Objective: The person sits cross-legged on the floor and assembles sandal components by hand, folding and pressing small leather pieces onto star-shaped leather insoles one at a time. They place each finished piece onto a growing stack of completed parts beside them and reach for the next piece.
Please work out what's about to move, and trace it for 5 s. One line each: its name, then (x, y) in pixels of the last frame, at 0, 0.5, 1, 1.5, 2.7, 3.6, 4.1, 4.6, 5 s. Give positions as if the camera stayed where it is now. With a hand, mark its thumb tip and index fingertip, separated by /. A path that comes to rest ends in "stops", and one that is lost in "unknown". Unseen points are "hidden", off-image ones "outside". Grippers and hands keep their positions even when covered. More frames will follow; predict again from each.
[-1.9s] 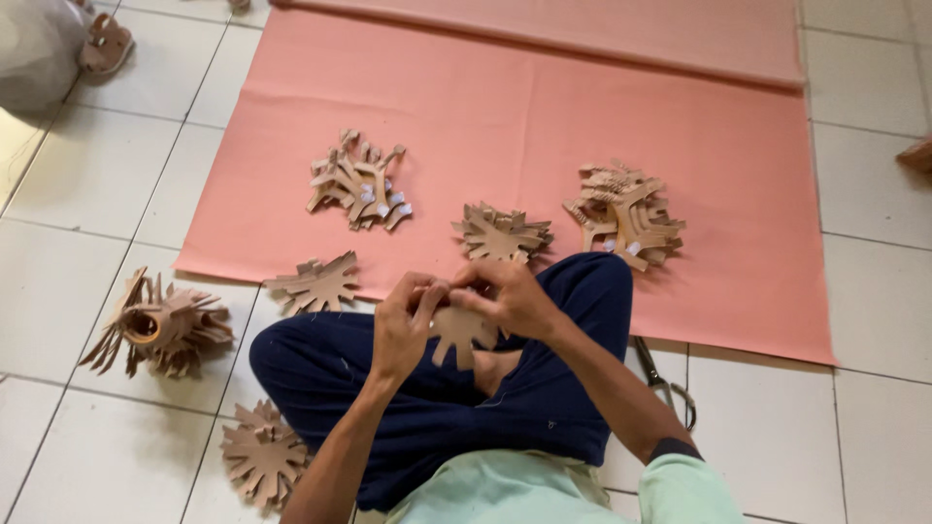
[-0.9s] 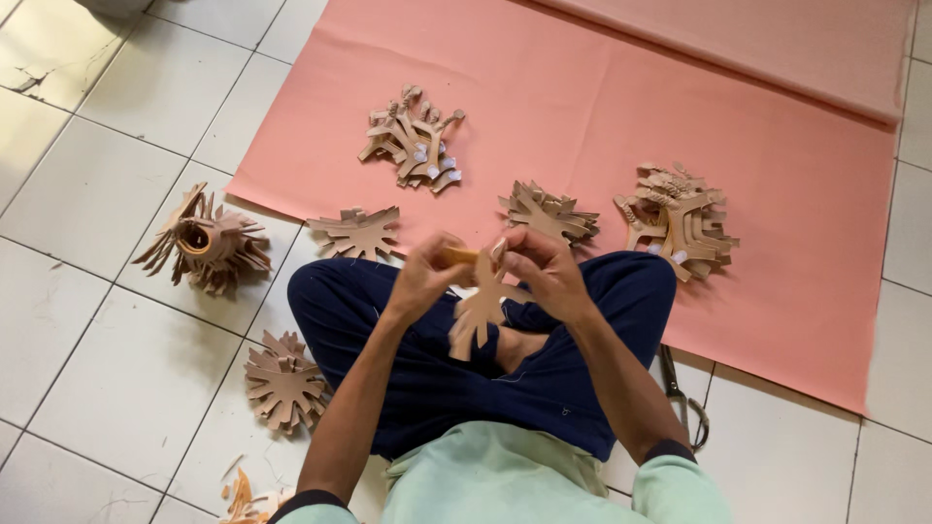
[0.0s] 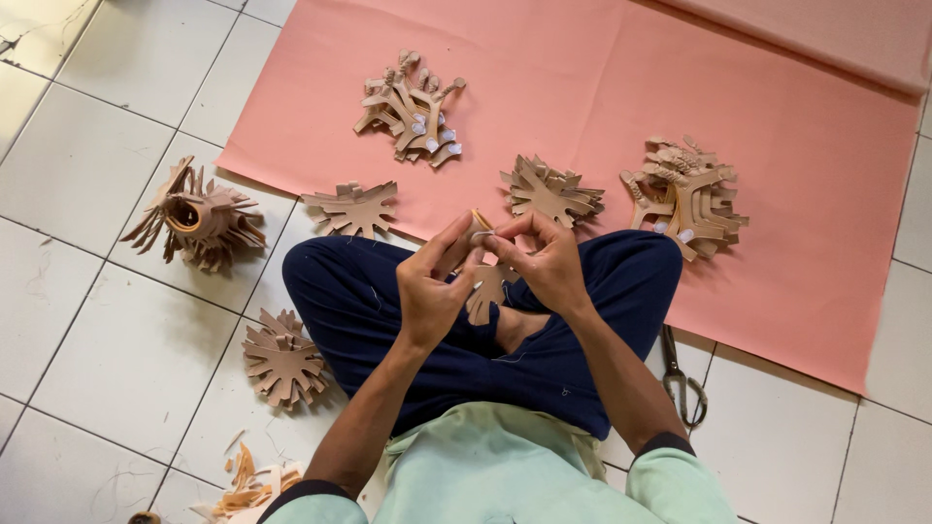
tan star-shaped leather piece with attached strap: (486, 279) (461, 216) (272, 196) (167, 201) (186, 160) hidden hidden hidden hidden
large stack of nested leather sandal uppers: (197, 220) (197, 220) (197, 220) (197, 220) (207, 204) (221, 216) (176, 211) (202, 229) (204, 229)
small stack of nested leather sandal uppers: hidden hidden hidden hidden hidden (188, 119) (188, 119) (191, 124) (230, 114)
left hand: (476, 252)/(463, 212) (465, 263)/(415, 232) (273, 214)/(276, 209) (170, 198)/(167, 207) (239, 190)/(193, 140) (238, 270)/(226, 269) (222, 215)/(202, 223) (217, 241)/(205, 245) (222, 240)/(207, 242)
right hand: (490, 244)/(496, 240) (482, 226)/(478, 200) (443, 260)/(439, 231) (431, 278)/(426, 263) (430, 261)/(424, 252) (210, 129)/(217, 115) (183, 167)/(189, 167) (179, 92)/(240, 83) (231, 85)/(242, 67)

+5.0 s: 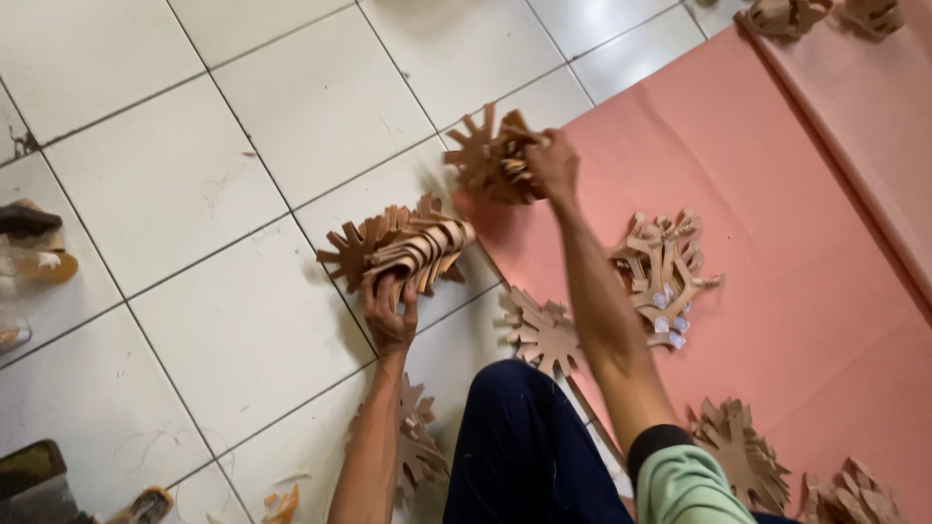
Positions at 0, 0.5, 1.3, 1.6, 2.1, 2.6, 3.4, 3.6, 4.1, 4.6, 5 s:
large stack of nested leather sandal uppers: (400, 250) (401, 248) (481, 192) (491, 195) (494, 192) stops
small stack of nested leather sandal uppers: (498, 157) (531, 190) (551, 180) (551, 182) (560, 185) (560, 185) (560, 185) (560, 185) (560, 185) hidden hidden
Y-shaped tan leather strap with velcro: hidden hidden hidden hidden (688, 299) (692, 376) outside outside outside outside outside
tan star-shaped leather piece: hidden hidden hidden hidden hidden hidden (790, 512) (790, 512) (790, 512) outside (806, 523)
left hand: (412, 278)/(394, 264) (410, 275)/(398, 262) (504, 208)/(484, 197) (514, 201)/(498, 192) (492, 230)/(469, 226) (660, 346)/(652, 322) outside/(705, 505) outside outside/(697, 519) (783, 497)/(784, 473) (726, 437)/(736, 434)
right hand: (526, 139)/(543, 124) (432, 235)/(458, 207) (553, 163)/(570, 171) (553, 186)/(584, 150) (684, 275)/(717, 279) (698, 394)/(718, 371) outside/(724, 522) outside outside outside outside

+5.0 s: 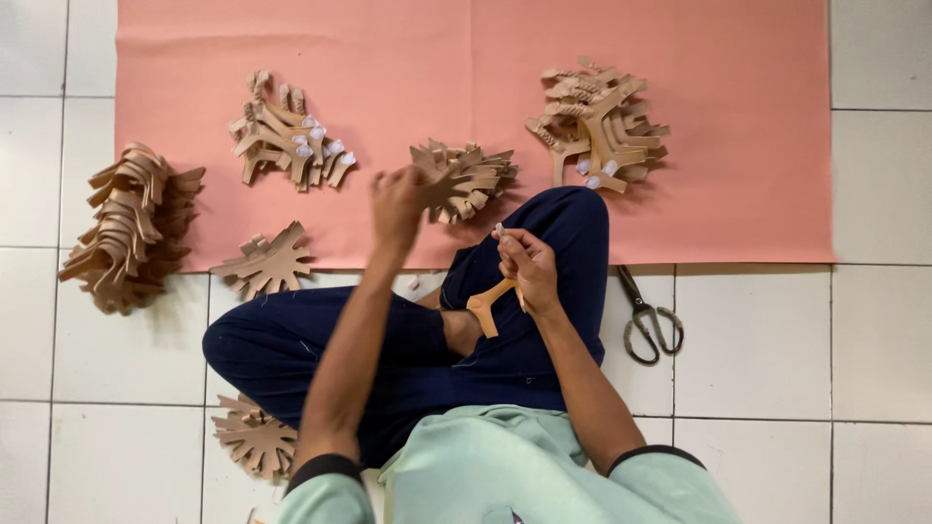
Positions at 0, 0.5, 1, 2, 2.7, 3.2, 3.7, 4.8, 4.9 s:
Y-shaped tan leather strap with velcro: (492, 297) (488, 299) (484, 303) (488, 299) (460, 315) (459, 324) (458, 309) (497, 249) (450, 283)
tan star-shaped leather piece: (444, 185) (289, 263) (289, 263) (289, 263) hidden hidden hidden hidden hidden
tan star-shaped leather piece: hidden (455, 185) (387, 209) (305, 260) stops
tan star-shaped leather piece: hidden hidden (456, 180) (453, 184) (415, 322) (426, 328) (417, 306) (428, 315) (424, 300)
left hand: (418, 182)/(418, 174) (432, 185)/(423, 156) (374, 201)/(364, 192) (430, 209)/(429, 193) (402, 287)/(405, 271) (402, 298)/(410, 276) (409, 286)/(410, 278) (415, 297)/(412, 280) (409, 288)/(410, 268)
right hand: (506, 239)/(495, 236) (496, 242)/(486, 246) (493, 242)/(485, 245) (509, 223)/(498, 226) (433, 273)/(426, 278) (427, 292)/(430, 285) (423, 280)/(425, 275) (439, 293)/(441, 275) (433, 285)/(434, 262)

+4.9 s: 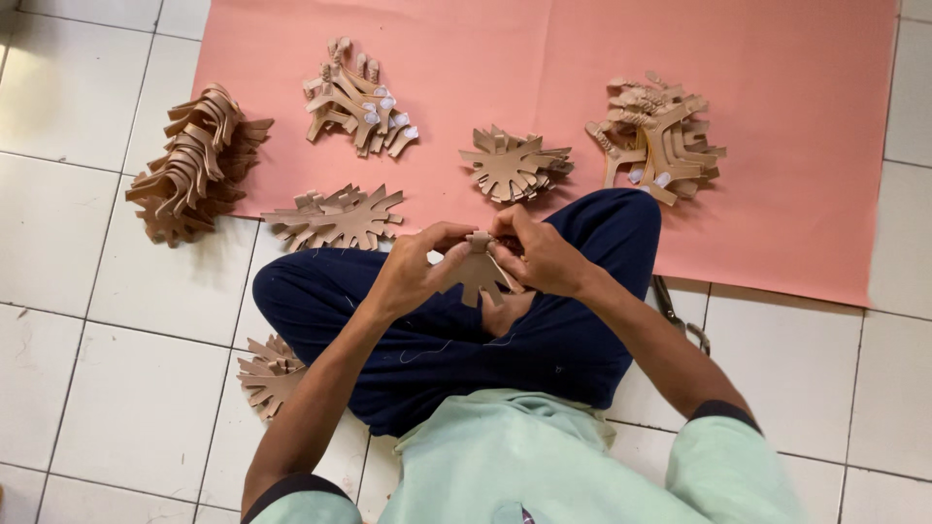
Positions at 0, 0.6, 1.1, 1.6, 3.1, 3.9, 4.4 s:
Y-shaped tan leather strap with velcro: (505, 255) (500, 251) (490, 265) (488, 250) (478, 246) (428, 210) (445, 230)
tan star-shaped leather piece: (476, 268) (482, 275) (474, 276) (467, 272) (474, 281) (497, 250) (473, 276)
left hand: (469, 250)/(472, 233) (462, 234)/(460, 231) (457, 232)/(462, 230) (456, 231)/(447, 227) (454, 235)/(450, 235) (398, 211)/(422, 191) (438, 243)/(427, 206)
right hand: (489, 255)/(493, 233) (478, 241)/(472, 226) (470, 240)/(475, 232) (474, 242)/(472, 224) (481, 245)/(479, 231) (486, 212)/(477, 204) (459, 235)/(463, 227)

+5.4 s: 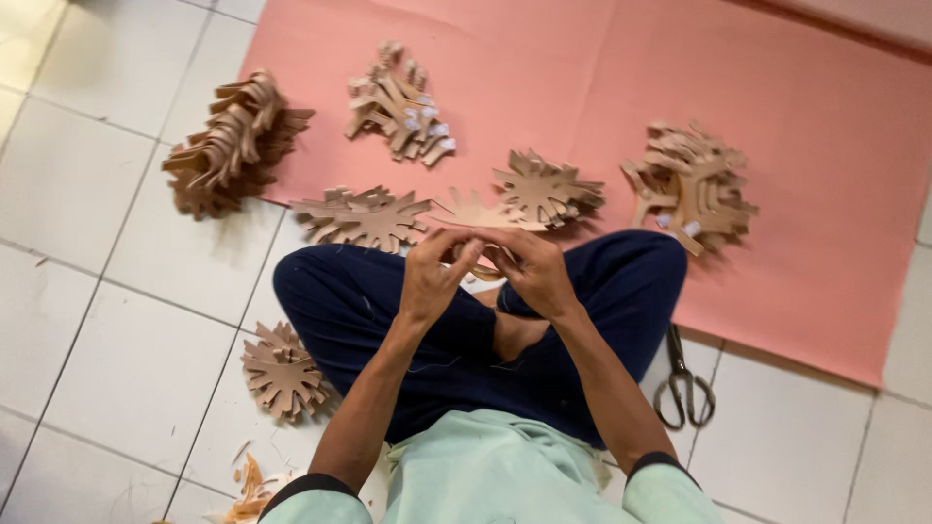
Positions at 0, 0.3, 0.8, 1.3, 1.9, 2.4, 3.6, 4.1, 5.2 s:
Y-shaped tan leather strap with velcro: (488, 266) (464, 262) (409, 214) (156, 198) (185, 177) stops
tan star-shaped leather piece: (481, 221) (461, 220) (401, 211) (138, 200) (193, 197) stops
left hand: (478, 246)/(472, 234) (458, 247)/(459, 235) (409, 227)/(407, 211) (154, 171)/(173, 186) (331, 152)/(332, 160) (474, 236)/(477, 233) (478, 237)/(480, 237) (480, 236)/(482, 235) (479, 172)/(478, 173)
right hand: (491, 250)/(484, 227) (472, 250)/(469, 231) (436, 220)/(433, 199) (493, 251)/(488, 243) (478, 217)/(474, 214) (464, 230)/(466, 235) (468, 232)/(470, 236) (468, 230)/(470, 234) (438, 295)/(427, 311)

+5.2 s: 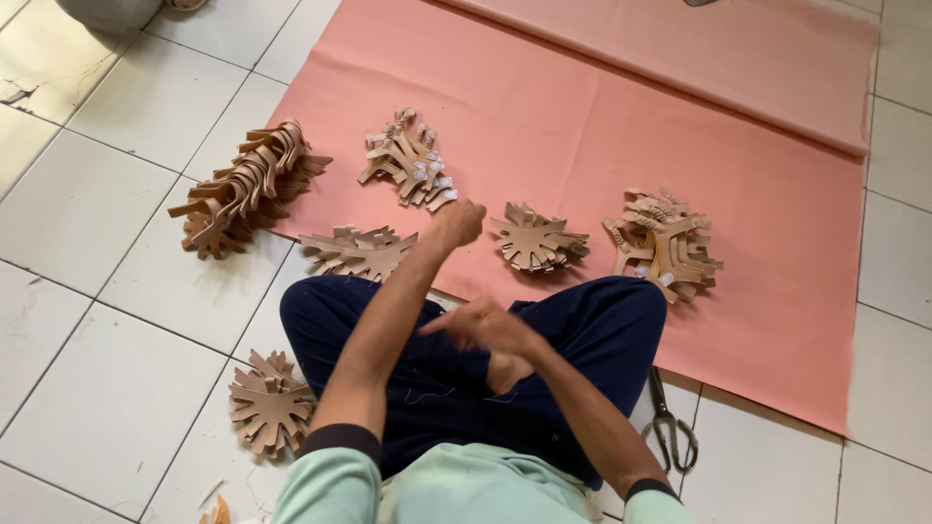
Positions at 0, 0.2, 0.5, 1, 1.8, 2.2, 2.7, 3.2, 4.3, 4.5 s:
Y-shaped tan leather strap with velcro: hidden hidden hidden (397, 156) (397, 156) (397, 156) (397, 156) (391, 153) (375, 138) (375, 135)
left hand: (481, 218)/(479, 219) (547, 281)/(553, 251) (548, 343)/(560, 296) (484, 281)/(485, 275) (499, 298)/(510, 282) (459, 261)/(458, 257) (416, 194)/(403, 176) (399, 179)/(397, 179) (387, 155)/(379, 151) (390, 128)/(389, 122)
right hand: (445, 316)/(432, 334) (473, 262)/(469, 263) (482, 242)/(477, 246) (471, 270)/(469, 279) (491, 229)/(490, 241) (480, 260)/(479, 269) (481, 269)/(484, 273) (482, 275)/(484, 277) (480, 283)/(482, 282) (481, 283)/(485, 281)

